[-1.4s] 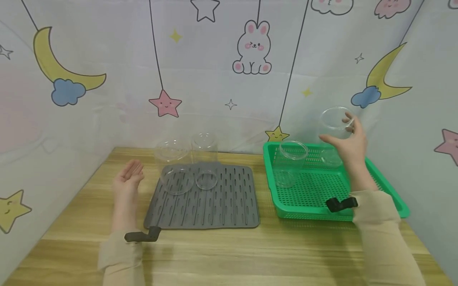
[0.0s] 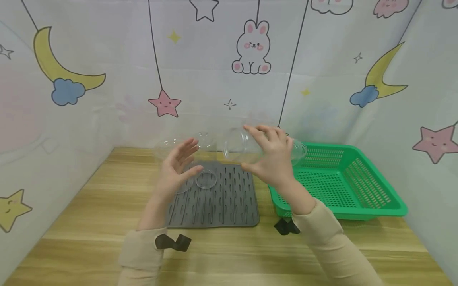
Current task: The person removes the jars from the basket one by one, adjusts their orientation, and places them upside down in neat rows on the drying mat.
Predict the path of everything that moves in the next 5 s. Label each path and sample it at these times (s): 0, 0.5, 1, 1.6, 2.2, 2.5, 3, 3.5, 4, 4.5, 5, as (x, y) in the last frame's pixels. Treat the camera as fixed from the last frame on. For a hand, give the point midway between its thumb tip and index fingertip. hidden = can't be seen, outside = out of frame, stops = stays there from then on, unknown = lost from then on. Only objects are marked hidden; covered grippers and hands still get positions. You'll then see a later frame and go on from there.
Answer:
slim clear plastic jar: (256, 146) (246, 155) (242, 158) (238, 155) (232, 145) (233, 144) (233, 145) (235, 145) (239, 140) (246, 140) (240, 145)
left hand: (195, 153) (207, 153) (213, 158) (209, 156) (198, 151) (197, 150) (199, 151) (199, 151) (176, 143) (140, 144) (136, 159)
right hand: (239, 145) (220, 157) (216, 162) (217, 158) (265, 133) (261, 134) (253, 136) (255, 135) (260, 129) (256, 128) (242, 133)

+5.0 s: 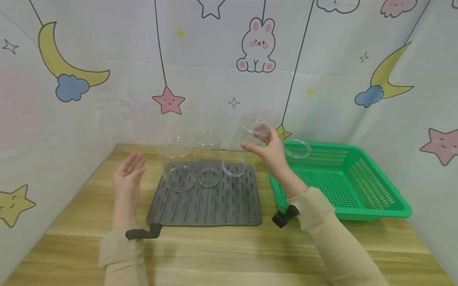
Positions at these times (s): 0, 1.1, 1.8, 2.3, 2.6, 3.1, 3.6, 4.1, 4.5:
slim clear plastic jar: (245, 145) (235, 157) stops
left hand: (139, 159) (148, 176) (153, 179) stops
right hand: (247, 133) (235, 143) (233, 145) (232, 145) (233, 145) (252, 133) (303, 126) (302, 144) (293, 156)

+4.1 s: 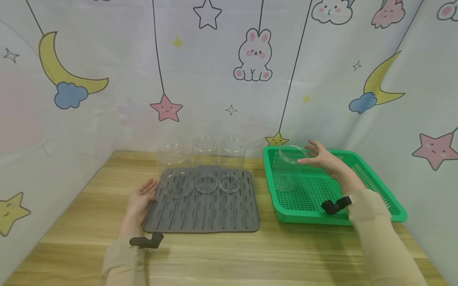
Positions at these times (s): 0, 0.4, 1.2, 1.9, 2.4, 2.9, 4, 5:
wide clear plastic jar: (289, 168) (289, 168) (289, 168) (290, 159) (294, 143) (292, 138) (251, 153) (230, 169)
right hand: (299, 149) (290, 161) (285, 163) (288, 153) (290, 135) (284, 131) (240, 153) (216, 172)

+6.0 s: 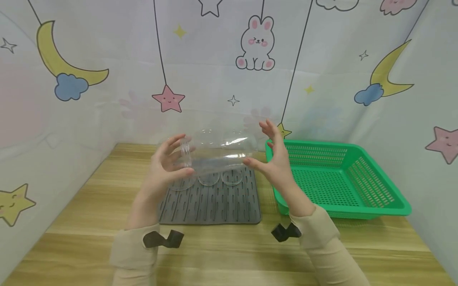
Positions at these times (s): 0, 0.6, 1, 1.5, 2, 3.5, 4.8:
wide clear plastic jar: (220, 152) (214, 142) (221, 147) (222, 146) (216, 149) (179, 181) (171, 185)
left hand: (188, 152) (182, 146) (189, 148) (191, 149) (166, 142) (152, 175) (154, 179)
right hand: (251, 137) (251, 140) (244, 143) (246, 139) (237, 139) (181, 167) (171, 174)

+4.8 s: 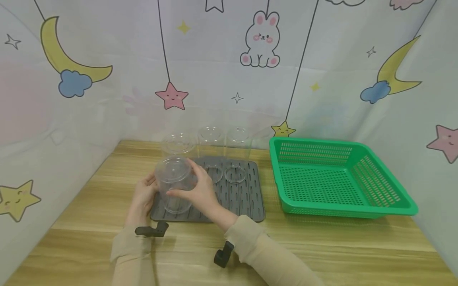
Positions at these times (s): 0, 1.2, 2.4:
right hand: (175, 173) (175, 175) (184, 172)

